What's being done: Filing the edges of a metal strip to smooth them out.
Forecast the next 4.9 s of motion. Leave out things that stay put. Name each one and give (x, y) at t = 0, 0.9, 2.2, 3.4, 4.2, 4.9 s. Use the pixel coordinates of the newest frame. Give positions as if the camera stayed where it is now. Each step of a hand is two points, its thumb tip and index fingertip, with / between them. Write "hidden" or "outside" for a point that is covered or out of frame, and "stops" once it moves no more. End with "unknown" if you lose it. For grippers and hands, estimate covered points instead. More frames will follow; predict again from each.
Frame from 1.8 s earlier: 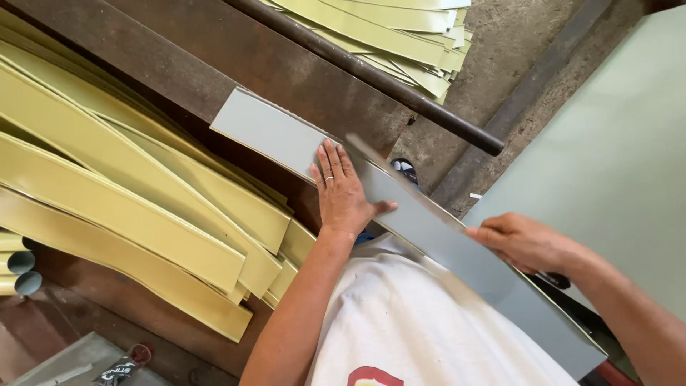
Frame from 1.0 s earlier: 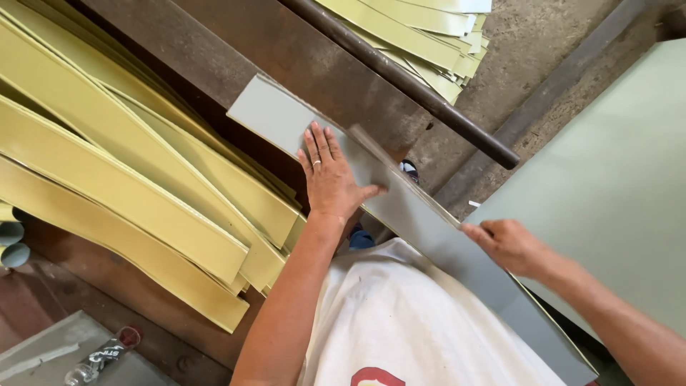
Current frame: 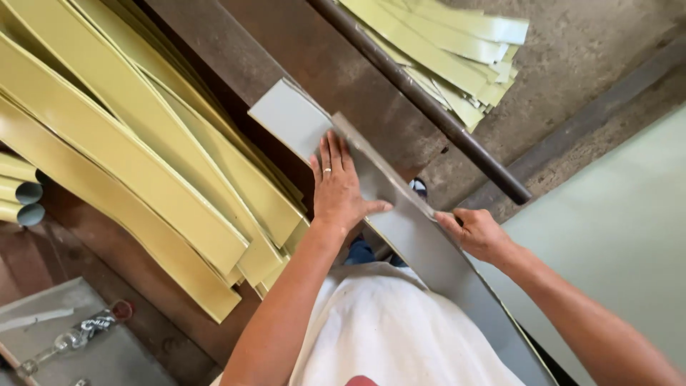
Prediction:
curved grey and yellow metal strip: (409, 231) (401, 207) (399, 204) (417, 217) (264, 97) (278, 99)
flat metal file with black handle: (405, 190) (446, 103) (395, 76) (485, 175) (407, 197) (418, 190)
left hand: (389, 211)/(337, 137) (372, 178)/(311, 112) (371, 176)/(310, 110) (392, 209)/(366, 195) (324, 143)/(323, 151) (317, 135)/(319, 152)
right hand: (440, 216)/(458, 229) (462, 159)/(473, 190) (417, 116)/(435, 143) (489, 229)/(516, 236) (454, 248)/(473, 243) (452, 238)/(476, 243)

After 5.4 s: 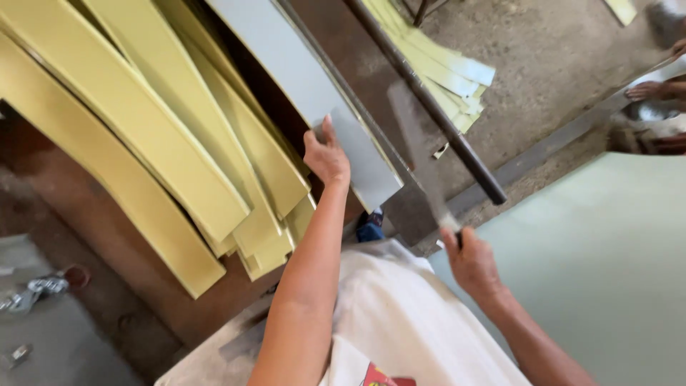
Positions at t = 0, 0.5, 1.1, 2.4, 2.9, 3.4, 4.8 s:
curved grey and yellow metal strip: (295, 73) (297, 74) (280, 60) (298, 78) (315, 99) (325, 105) (353, 140)
flat metal file with black handle: (427, 172) (434, 196) (416, 199) (403, 155) (408, 177) (411, 161) (425, 198)
left hand: (326, 117)/(324, 133) (326, 118)/(322, 138) (347, 138)/(290, 102) (366, 173)/(328, 118) (358, 157)/(314, 99) (368, 166)/(326, 110) (363, 157)/(313, 100)
right hand: (444, 234)/(460, 246) (445, 260)/(459, 267) (437, 259)/(456, 263) (419, 207)/(437, 220) (429, 239)/(448, 253) (428, 214)/(450, 229) (446, 253)/(464, 267)

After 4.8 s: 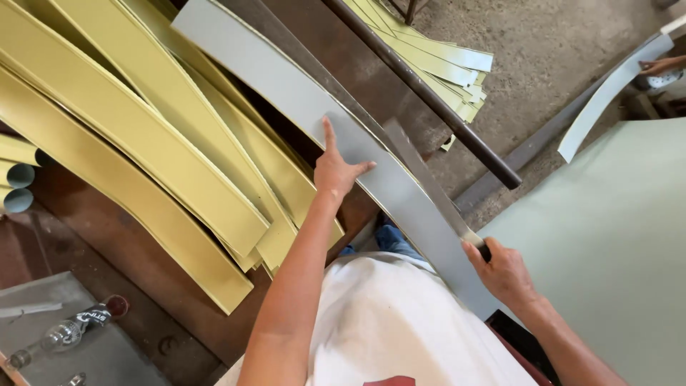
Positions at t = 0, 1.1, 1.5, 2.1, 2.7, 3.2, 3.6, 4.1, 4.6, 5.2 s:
curved grey and yellow metal strip: (359, 150) (363, 156) (380, 171) (382, 173) (402, 210) (395, 208) (399, 206) stops
flat metal file with black handle: (437, 196) (414, 174) (414, 173) (407, 136) (404, 183) (400, 198) (387, 150) (387, 122) (381, 158) (372, 58)
left hand: (372, 165)/(316, 118) (378, 177)/(326, 128) (364, 156)/(309, 108) (365, 158)/(311, 108) (384, 183)/(332, 134) (346, 159)/(288, 106) (348, 155)/(289, 102) (348, 154)/(290, 102) (349, 154)/(291, 101) (331, 141)/(273, 89)
right hand: (466, 248)/(486, 259) (439, 217)/(460, 226) (441, 225)/(465, 237) (424, 192)/(446, 201) (438, 225)/(460, 234) (437, 248)/(449, 249) (420, 190)/(440, 203) (417, 180)/(439, 193) (419, 200)/(445, 208) (389, 141)/(410, 150)

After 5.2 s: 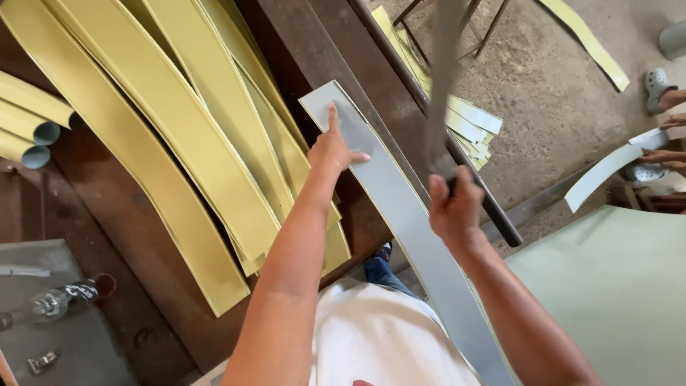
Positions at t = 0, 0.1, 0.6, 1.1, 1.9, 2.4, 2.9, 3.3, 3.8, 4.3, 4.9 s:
curved grey and yellow metal strip: (418, 236) (418, 236) (420, 236) (422, 239) (409, 183) (505, 99) hidden hidden hidden hidden hidden
flat metal file with black handle: (441, 96) (386, 144) (396, 121) (420, 153) (416, 153) (416, 153) (423, 156) (415, 151) (417, 149) (416, 157) (411, 163)
curved grey and yellow metal strip: (145, 159) (145, 159) (145, 159) (145, 159) (145, 159) (145, 159) (145, 159) (145, 159) (117, 166) (106, 159) (287, 98)
left hand: (367, 163)/(324, 103) (368, 162)/(326, 104) (368, 163)/(326, 106) (371, 164)/(329, 105) (356, 105)/(394, 108) (496, 117)/(469, 123) (295, 195)/(259, 192) (258, 211)/(197, 213) (206, 257)/(150, 263) (211, 266)/(209, 258) (367, 185)/(345, 166)
right hand: (433, 175)/(448, 188) (410, 185)/(433, 197) (415, 167)/(434, 180) (437, 184)/(453, 196) (478, 327)/(486, 269) (507, 171)/(549, 125) (423, 204)/(437, 205) (428, 193)/(438, 188) (429, 190)/(439, 188) (423, 203)/(435, 196) (429, 206)/(436, 204)

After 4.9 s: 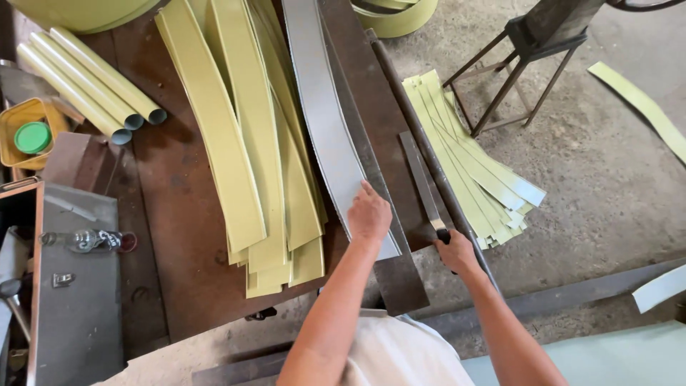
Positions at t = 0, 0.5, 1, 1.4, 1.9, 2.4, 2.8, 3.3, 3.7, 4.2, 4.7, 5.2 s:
flat metal file with black handle: (426, 196) (434, 195) (429, 203) (433, 246) (486, 303) (418, 247) (425, 249) (476, 267) (451, 310) (474, 273) (413, 250) (506, 179)
curved grey and yellow metal strip: (324, 118) (345, 119) (344, 110) (346, 110) (350, 108) (347, 108) (347, 107) (349, 104) (351, 102) (357, 113) (353, 116) (345, 113)
left hand: (375, 201)/(359, 180) (376, 178)/(334, 168) (377, 183)/(375, 159) (379, 179)/(375, 154) (381, 182)/(376, 158) (380, 184)/(377, 159) (378, 183)/(376, 159) (385, 187)/(383, 161) (384, 188)/(383, 163) (384, 189)/(385, 164) (383, 186)/(374, 163) (375, 162)/(370, 141)
right hand: (436, 240)/(445, 240) (442, 237)/(450, 239) (437, 237)/(448, 243) (455, 280)/(461, 305) (501, 336)/(494, 364) (431, 290)/(437, 315) (436, 285)/(442, 316) (473, 321)/(464, 341) (455, 325)/(453, 347) (474, 307)/(467, 330) (420, 297)/(432, 317) (502, 229)/(484, 246)

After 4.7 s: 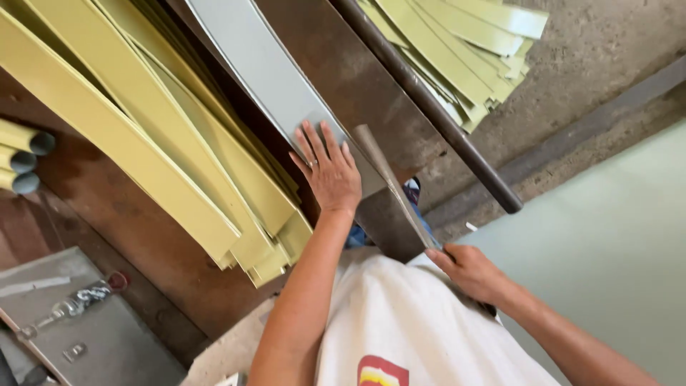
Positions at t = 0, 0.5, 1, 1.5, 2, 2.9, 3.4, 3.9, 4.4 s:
flat metal file with black handle: (407, 209) (500, 99) (390, 182) (459, 162) (462, 172) (453, 147) (374, 180) (456, 138) (427, 181)
curved grey and yellow metal strip: (266, 70) (252, 67) (256, 54) (265, 58) (250, 68) (260, 71) (263, 77) (261, 78) (262, 70)
left hand: (345, 147)/(321, 125) (322, 120)/(303, 95) (327, 117)/(307, 89) (324, 114)/(306, 86) (319, 124)/(298, 101) (320, 110)/(300, 84) (320, 112)/(302, 86) (306, 101)/(282, 78) (315, 98)/(290, 74)
right hand: (433, 253)/(451, 265) (508, 162)/(489, 188) (418, 215)/(430, 240) (470, 206)/(471, 243) (482, 224)/(491, 250) (474, 165)/(467, 202) (408, 212)/(418, 240) (485, 195)/(485, 233) (431, 186)/(443, 221)

